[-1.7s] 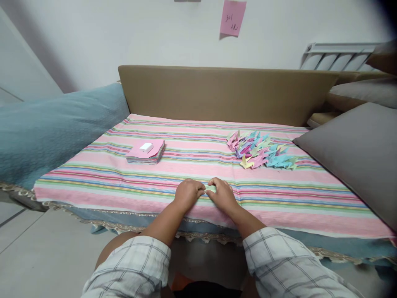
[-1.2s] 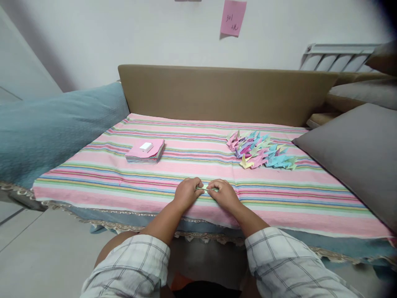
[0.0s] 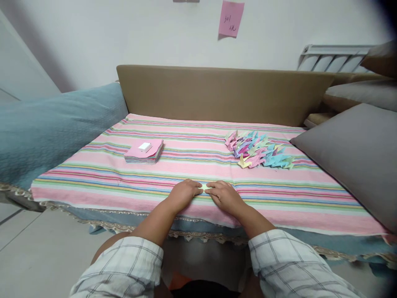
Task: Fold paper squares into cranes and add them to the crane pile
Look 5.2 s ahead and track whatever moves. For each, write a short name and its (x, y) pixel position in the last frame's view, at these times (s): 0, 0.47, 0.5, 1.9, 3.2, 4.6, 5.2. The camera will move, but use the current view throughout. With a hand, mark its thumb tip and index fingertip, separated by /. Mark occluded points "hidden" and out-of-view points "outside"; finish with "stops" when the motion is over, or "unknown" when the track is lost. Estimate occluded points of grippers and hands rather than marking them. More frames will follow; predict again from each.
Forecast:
left hand: (200, 193)/(204, 192) (199, 196)/(204, 192) (199, 196)/(204, 192) (194, 194)/(199, 192) (204, 193)/(201, 195) (208, 187)/(208, 182) (207, 191)/(207, 182)
right hand: (211, 194)/(203, 192) (212, 195)/(205, 194) (212, 195)/(205, 194) (209, 203)/(202, 192) (224, 185)/(221, 186) (212, 185)/(208, 182) (212, 187)/(207, 180)

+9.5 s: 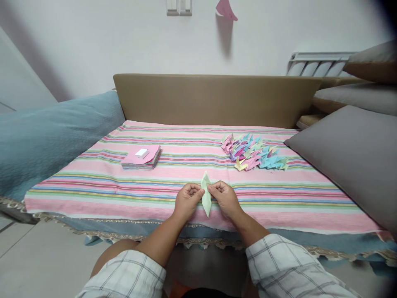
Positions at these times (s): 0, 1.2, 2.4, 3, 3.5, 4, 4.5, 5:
left hand: (206, 190)/(199, 189) (209, 196)/(208, 197) (213, 199)/(205, 193) (214, 220)/(214, 198) (213, 226)/(213, 199) (213, 227)/(214, 200) (212, 226)/(213, 200) (206, 217)/(206, 198)
right hand: (208, 186)/(211, 191) (208, 188)/(208, 191) (210, 183)/(209, 191) (205, 183)/(208, 188) (211, 184)/(209, 181) (206, 186)/(211, 183) (213, 182)/(209, 181) (208, 191)/(203, 191)

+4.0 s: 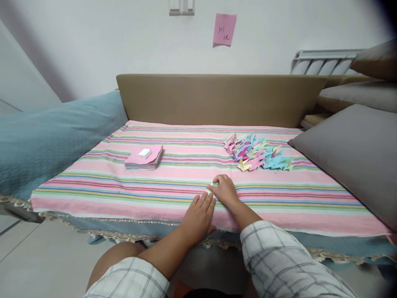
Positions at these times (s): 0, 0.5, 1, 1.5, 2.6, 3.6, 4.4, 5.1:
light green origami paper: (210, 191) (211, 191) (209, 203) stops
left hand: (217, 227)/(217, 200) (216, 226)/(217, 200) (210, 217)/(210, 198) (200, 205)/(207, 197) (207, 204)/(209, 194) (205, 196)/(205, 196) (203, 202)/(206, 200) (202, 202)/(209, 199)
right hand: (209, 186)/(214, 183) (216, 182)/(212, 181) (212, 191)/(206, 191) stops

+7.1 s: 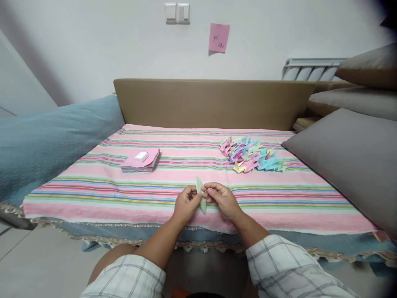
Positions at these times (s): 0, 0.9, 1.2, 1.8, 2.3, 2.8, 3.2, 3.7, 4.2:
light green origami paper: (201, 195) (205, 204) (205, 205) (203, 197) (203, 194) stops
left hand: (204, 194)/(201, 191) (201, 199)/(201, 198) (202, 201)/(204, 202) (203, 204)/(202, 204) (202, 200)/(199, 205) (201, 199)/(199, 195) stops
right hand: (207, 189)/(205, 187) (206, 196)/(205, 193) (208, 198)/(204, 200) (210, 205)/(204, 203) (207, 198)/(207, 201) (206, 196)/(208, 199) (206, 197)/(206, 194) (206, 197)/(203, 191) (206, 197)/(203, 191)

